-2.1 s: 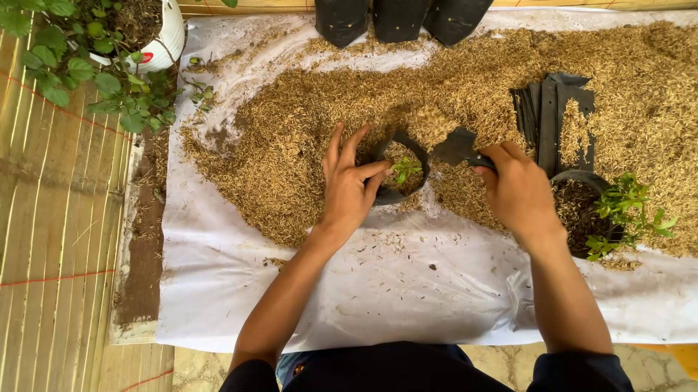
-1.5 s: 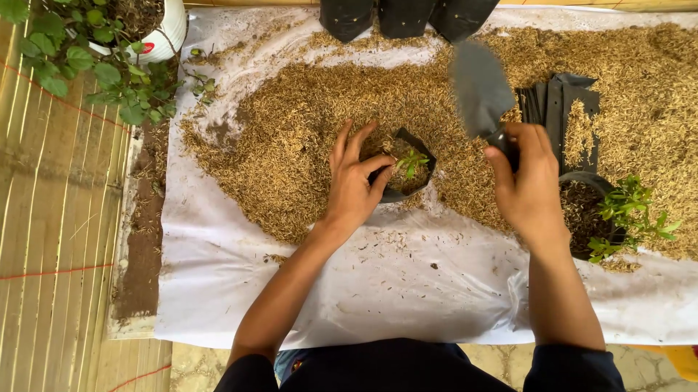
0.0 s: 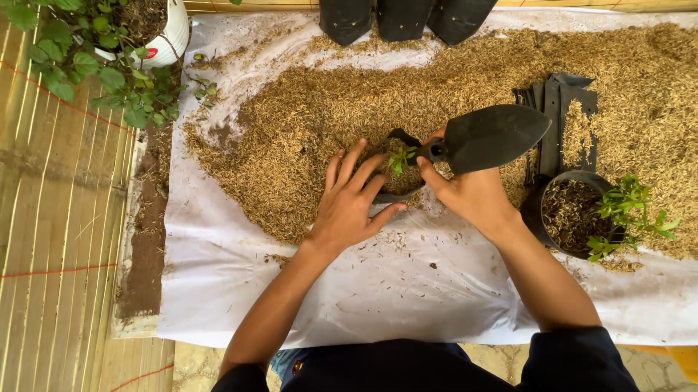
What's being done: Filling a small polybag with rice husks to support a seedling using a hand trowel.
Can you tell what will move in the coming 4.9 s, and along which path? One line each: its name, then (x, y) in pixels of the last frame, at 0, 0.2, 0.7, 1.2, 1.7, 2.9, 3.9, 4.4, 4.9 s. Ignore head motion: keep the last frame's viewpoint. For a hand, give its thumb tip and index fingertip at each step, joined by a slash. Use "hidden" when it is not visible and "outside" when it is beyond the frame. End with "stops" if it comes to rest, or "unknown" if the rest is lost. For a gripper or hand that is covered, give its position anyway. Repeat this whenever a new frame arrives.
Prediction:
black hand trowel: (487, 139) (473, 116) (484, 138) (488, 161) (475, 188) (474, 138) (445, 136) (474, 104) (485, 123)
left hand: (403, 206)/(388, 183) (408, 212)/(394, 184) (405, 205)/(394, 176) (405, 197)/(386, 159) (389, 199)/(386, 185) (408, 197)/(391, 167) (409, 211)/(397, 167) (399, 200)/(377, 149) (400, 203)/(384, 170)
right hand: (422, 159)/(422, 147) (410, 144)/(409, 131) (425, 156)/(424, 145) (429, 176)/(425, 161) (492, 219)/(507, 213) (498, 165)/(512, 162) (484, 162)/(493, 144) (409, 145)/(410, 125) (423, 157)/(422, 140)

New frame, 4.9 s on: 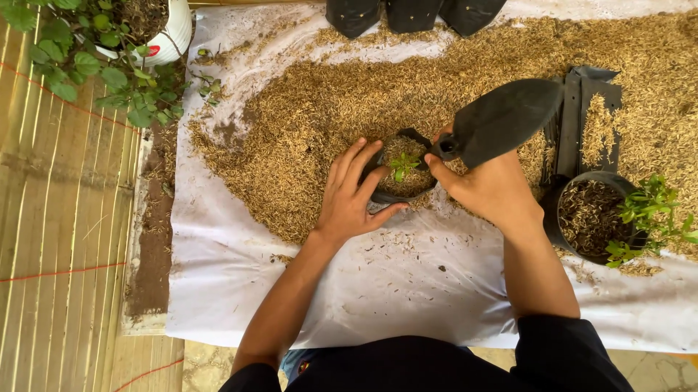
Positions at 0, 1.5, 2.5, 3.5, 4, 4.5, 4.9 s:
black hand trowel: (498, 124) (498, 122) (497, 133) (486, 140) (478, 148) (491, 115) (497, 122)
left hand: (407, 206)/(391, 171) (401, 202)/(361, 140) (408, 203)/(393, 166) (403, 204)/(396, 186) (405, 200)/(390, 167) (397, 198)/(387, 191) (404, 206)/(382, 156)
right hand: (432, 160)/(431, 142) (434, 158)/(436, 153) (427, 161)/(429, 145) (432, 179)/(438, 170) (425, 181)/(422, 171) (430, 142)/(431, 134) (429, 144)/(431, 135)

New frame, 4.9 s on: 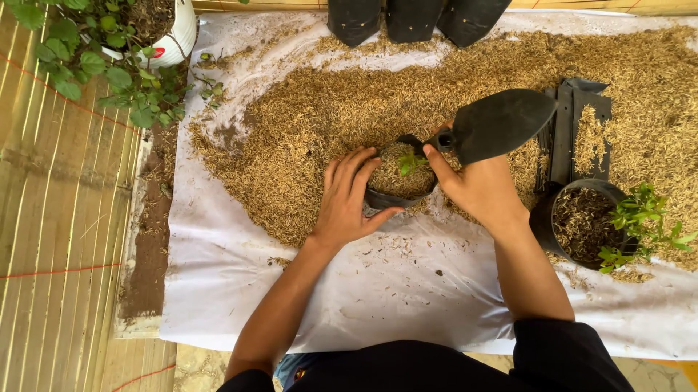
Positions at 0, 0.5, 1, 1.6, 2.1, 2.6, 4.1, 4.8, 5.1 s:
black hand trowel: (496, 127) (462, 114) (443, 140) (461, 121) (508, 116) (458, 105) (437, 121) (480, 184) (492, 164)
left hand: (404, 209)/(383, 159) (407, 217)/(365, 152) (408, 214)/(381, 159) (406, 212)/(380, 158) (407, 212)/(383, 157) (403, 214)/(373, 152) (404, 215)/(366, 148) (405, 212)/(385, 160) (416, 219)/(397, 171)
right hand: (430, 148)/(432, 139) (489, 138)/(505, 150) (469, 152)/(468, 143) (502, 138)/(511, 118) (424, 143)/(426, 127) (413, 139)/(410, 131) (386, 153)/(388, 138) (423, 199)/(420, 182) (434, 184)/(433, 167)

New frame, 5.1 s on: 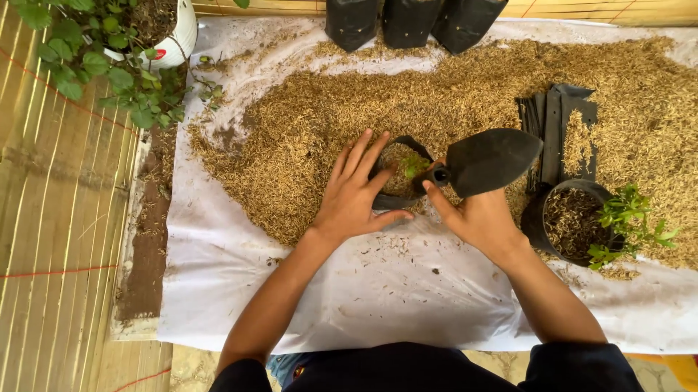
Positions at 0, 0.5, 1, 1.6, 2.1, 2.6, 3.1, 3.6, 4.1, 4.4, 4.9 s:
black hand trowel: (486, 163) (472, 137) (505, 148) (481, 152) (560, 164) (481, 205) (438, 148) (440, 143) (437, 149) (451, 142) (457, 124)
left hand: (414, 218)/(396, 172) (414, 214)/(395, 175) (410, 214)/(395, 175) (402, 220)/(390, 191) (397, 210)/(391, 194) (382, 205)/(375, 196) (390, 216)/(376, 183) (416, 206)/(399, 168) (408, 211)/(391, 167) (404, 214)/(385, 169) (404, 216)/(372, 157)
right hand: (431, 184)/(430, 167) (417, 166)/(420, 150) (440, 170)/(440, 157) (421, 179)/(419, 161) (487, 185)/(497, 175) (498, 238)/(511, 242) (454, 175)/(457, 165) (477, 170)/(484, 150) (453, 170)/(457, 169) (476, 167)/(477, 169) (492, 157)/(496, 141)

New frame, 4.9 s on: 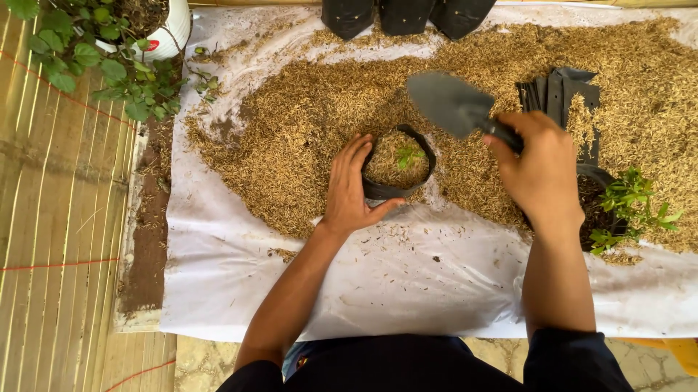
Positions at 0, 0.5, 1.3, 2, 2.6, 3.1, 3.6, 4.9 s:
black hand trowel: (456, 107) (476, 82) (479, 91) (449, 107) (423, 125) (439, 146) (475, 121) (490, 109)
left hand: (404, 202)/(370, 143) (408, 205)/(357, 138) (401, 198)/(377, 157) (411, 200)/(364, 132) (408, 198)/(364, 137) (406, 197)/(364, 135) (408, 196)/(394, 162) (395, 167)/(395, 162)
right hand: (492, 139)/(495, 123) (413, 126)/(415, 105) (430, 138)/(433, 123) (398, 142)/(396, 133) (384, 167)/(382, 152) (409, 183)/(407, 160) (430, 158)/(425, 139) (440, 147)/(436, 131)

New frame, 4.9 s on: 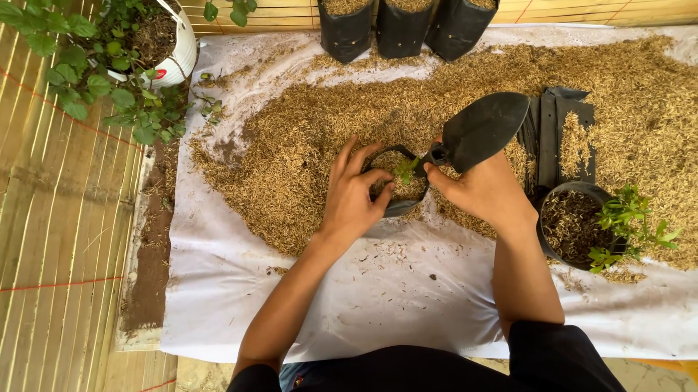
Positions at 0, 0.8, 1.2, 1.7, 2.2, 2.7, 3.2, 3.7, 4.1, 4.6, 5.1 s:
black hand trowel: (479, 133) (464, 128) (453, 130) (420, 156) (493, 152) (480, 145) (455, 152) (456, 142) (464, 133) (473, 131) (466, 130)
left hand: (390, 187)/(390, 182) (389, 181)/(393, 177) (394, 185)/(384, 162) (410, 227)/(350, 156) (376, 186)/(383, 179) (395, 180)/(396, 177) (381, 185)/(387, 182) (381, 182)/(383, 179) (384, 182)/(384, 178) (377, 187)/(379, 182) (404, 217)/(388, 192)
right hand: (432, 169)/(428, 154) (414, 151)/(410, 139) (403, 154)/(395, 142) (376, 183)/(370, 167) (435, 189)/(433, 174) (434, 180)/(433, 171) (418, 184)/(412, 173) (403, 164)/(400, 152) (416, 165)/(417, 157) stops

